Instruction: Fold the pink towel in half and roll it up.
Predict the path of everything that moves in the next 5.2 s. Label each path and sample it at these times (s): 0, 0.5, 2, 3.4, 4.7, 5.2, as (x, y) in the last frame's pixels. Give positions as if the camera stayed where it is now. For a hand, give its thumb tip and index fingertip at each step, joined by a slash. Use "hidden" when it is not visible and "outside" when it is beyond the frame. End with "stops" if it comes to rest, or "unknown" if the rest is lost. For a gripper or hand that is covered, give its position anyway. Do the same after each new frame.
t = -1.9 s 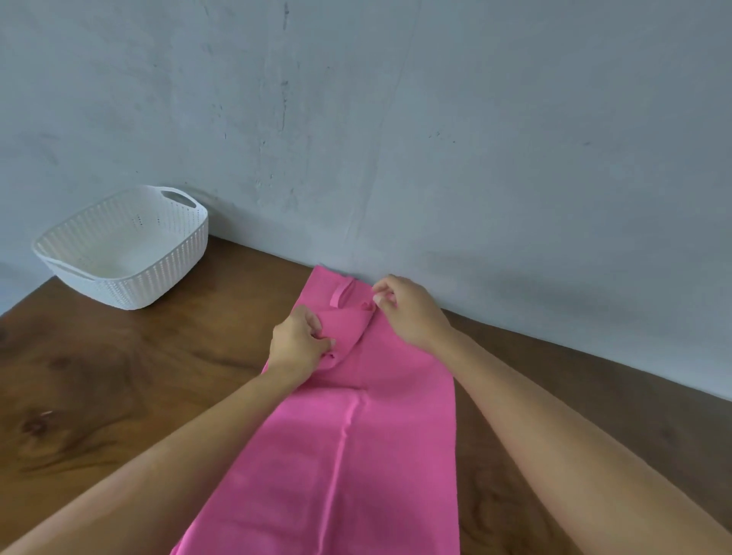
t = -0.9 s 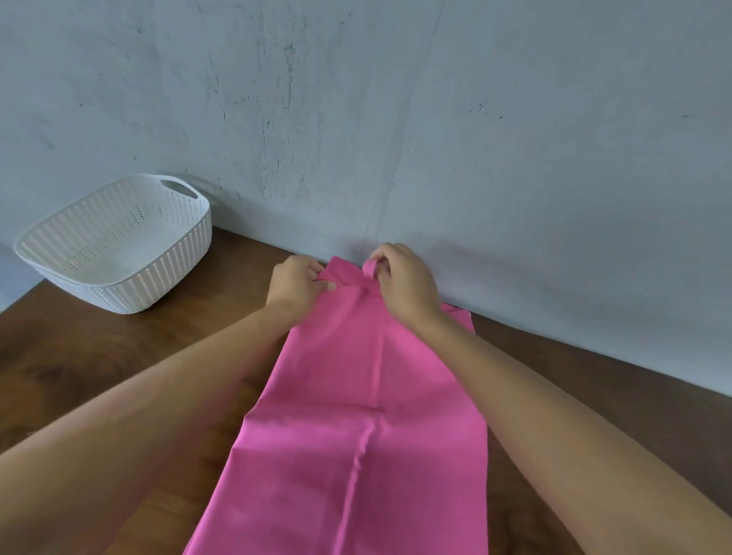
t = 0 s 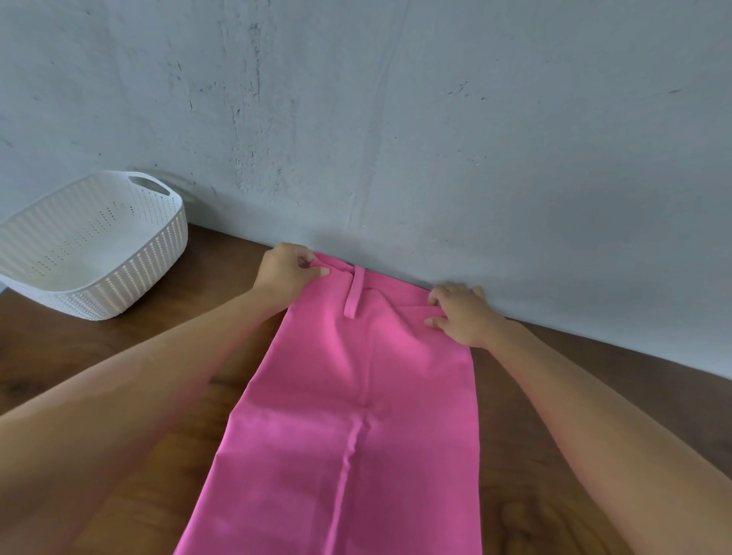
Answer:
pink towel with hanging loop: (355, 441) (351, 444) outside outside outside outside
left hand: (326, 272)/(319, 274) (310, 279)/(301, 277) (228, 472)/(222, 480) outside outside outside
right hand: (425, 317)/(429, 301) (479, 323)/(487, 316) outside outside outside outside

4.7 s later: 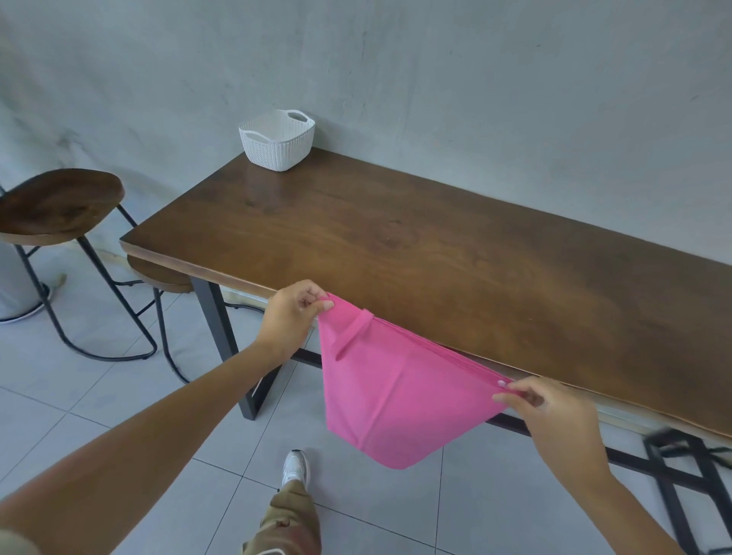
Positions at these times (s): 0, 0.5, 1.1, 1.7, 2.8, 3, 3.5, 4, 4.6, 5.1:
pink towel with hanging loop: (395, 391) (400, 376) (402, 344) (411, 316) (426, 250) (431, 241) (433, 239) (430, 244) (421, 264) (424, 258)
left hand: (330, 304)/(327, 307) (342, 289)/(341, 291) (352, 270)/(347, 277) (360, 241)/(354, 246) (390, 185)/(380, 189) (394, 178)/(383, 182) (399, 169)/(385, 172) (404, 174)/(391, 175) (428, 229)/(430, 215) (433, 231)/(433, 219)
right hand: (496, 399)/(503, 400) (509, 349)/(515, 357) (498, 322)/(497, 319) (485, 281)/(486, 280) (489, 211)/(496, 217) (490, 202)/(498, 209) (492, 192)/(500, 203) (474, 207)/(491, 207) (470, 261)/(494, 257) (472, 289)/(496, 285)

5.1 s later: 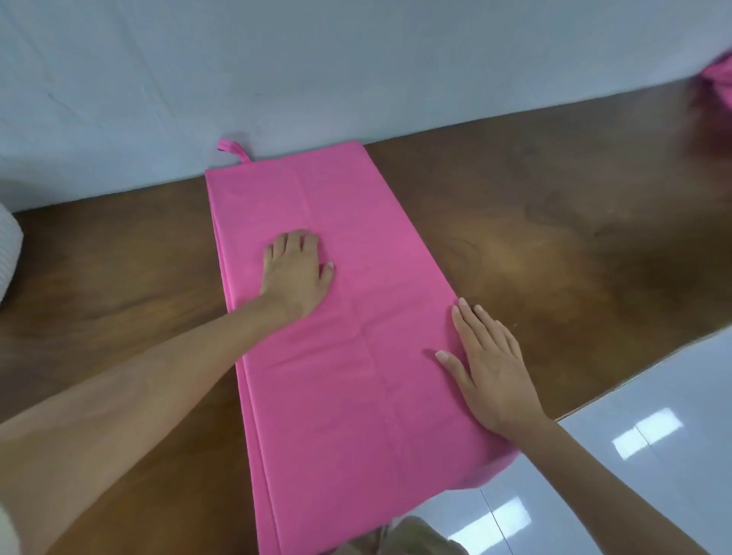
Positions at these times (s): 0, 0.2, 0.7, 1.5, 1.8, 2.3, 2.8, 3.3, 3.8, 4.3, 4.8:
pink towel with hanging loop: (349, 338) (349, 338) (357, 349) (373, 404) (370, 416) (275, 502) (228, 486) (277, 424) (266, 449) (275, 438) (276, 399)
left hand: (328, 264)/(313, 240) (371, 257)/(377, 239) (405, 240)/(407, 241) (386, 229)/(368, 209) (371, 220)/(353, 200) (291, 221)/(262, 204) (190, 294)/(142, 290) (271, 383)/(271, 318) (274, 466)/(265, 374) (291, 525)/(273, 429) (200, 312)/(173, 302)
right hand: (443, 349)/(457, 307) (454, 341)/(464, 315) (491, 370)/(500, 378) (534, 469)/(546, 510) (540, 504)/(544, 537) outside outside outside (377, 519)/(373, 485) (347, 472)/(340, 430) (316, 398)/(310, 359)

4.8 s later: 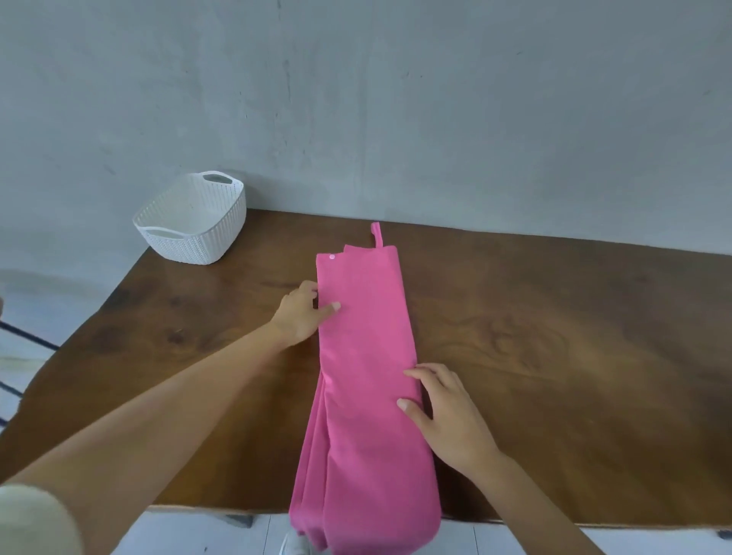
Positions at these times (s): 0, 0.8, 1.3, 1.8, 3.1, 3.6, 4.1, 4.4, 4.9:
pink towel with hanging loop: (368, 389) (367, 355) (367, 342) (369, 339) (380, 437) (397, 501) (371, 546) outside outside
left hand: (338, 306)/(319, 294) (372, 278)/(366, 277) (362, 259)/(354, 264) (359, 248)/(345, 259) (375, 348)/(357, 339) (387, 486)/(372, 479) outside outside outside
right hand: (401, 398)/(404, 370) (394, 285)/(395, 257) (406, 254)/(388, 256) (402, 249)/(396, 254) (455, 353)/(470, 355) (493, 474)/(480, 465) outside outside outside

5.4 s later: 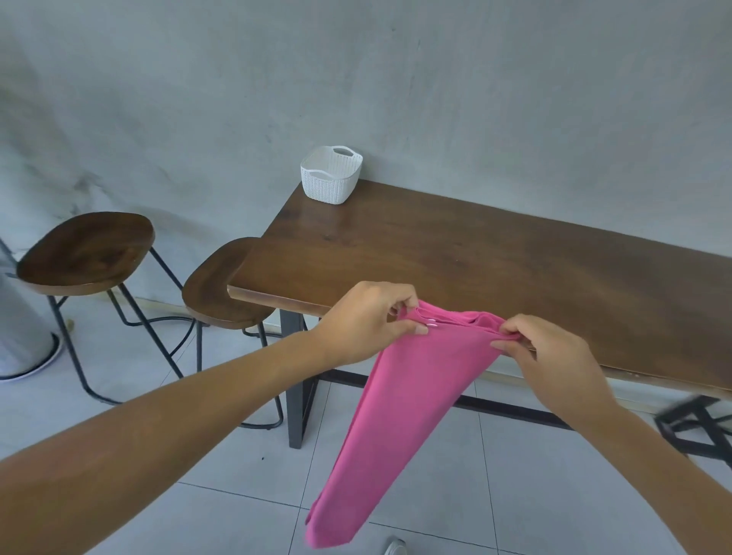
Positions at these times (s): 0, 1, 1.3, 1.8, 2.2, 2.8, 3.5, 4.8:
pink towel with hanging loop: (400, 412) (424, 360) (444, 354) (450, 330) (454, 328) (449, 314) (446, 275) (445, 264)
left hand: (425, 328)/(408, 322) (431, 287)/(426, 273) (443, 288)/(429, 289) (441, 287)/(428, 291) (440, 267)/(426, 272) (437, 240)/(423, 245) (434, 206)/(411, 215) (436, 204)/(431, 201)
right hand: (495, 341)/(502, 344) (496, 312)/(501, 319) (500, 307)/(503, 297) (481, 301)/(486, 306) (477, 277)/(482, 281) (469, 247)/(476, 253) (461, 214)/(474, 221) (467, 245)/(475, 254)

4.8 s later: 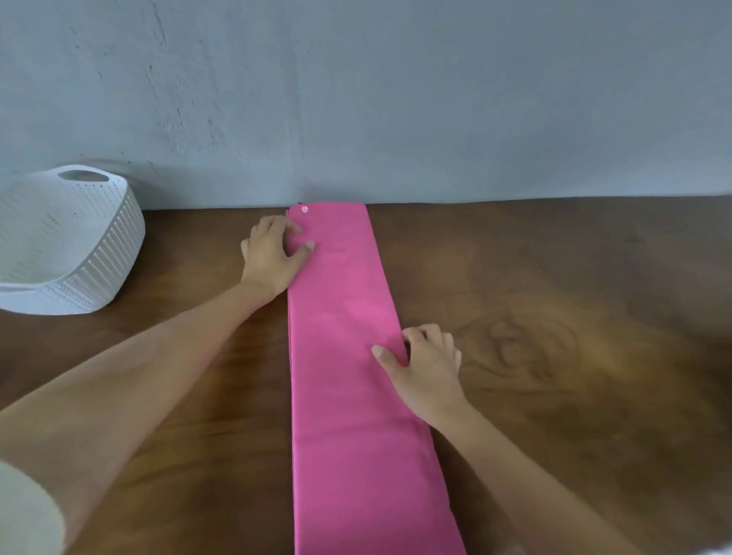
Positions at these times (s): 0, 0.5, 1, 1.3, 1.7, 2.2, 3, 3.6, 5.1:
pink towel with hanging loop: (349, 378) (363, 431) (397, 423) (404, 381) (406, 366) (421, 352) (466, 356) (431, 353) (425, 352)
left hand: (311, 245)/(300, 238) (381, 358)/(401, 316) (390, 330)/(390, 287) (397, 309)/(386, 271) (399, 304)/(382, 267) (385, 300)/(350, 271) (424, 333)/(426, 302) (366, 324)/(364, 284) (405, 333)/(399, 295)
right hand: (377, 344)/(397, 344) (417, 481)/(443, 499) (493, 485)/(512, 521) (538, 452)/(552, 487) (564, 451)/(595, 491) (562, 346)/(599, 355) (533, 309)/(530, 299) (423, 335)/(438, 297) (447, 338)/(464, 300)

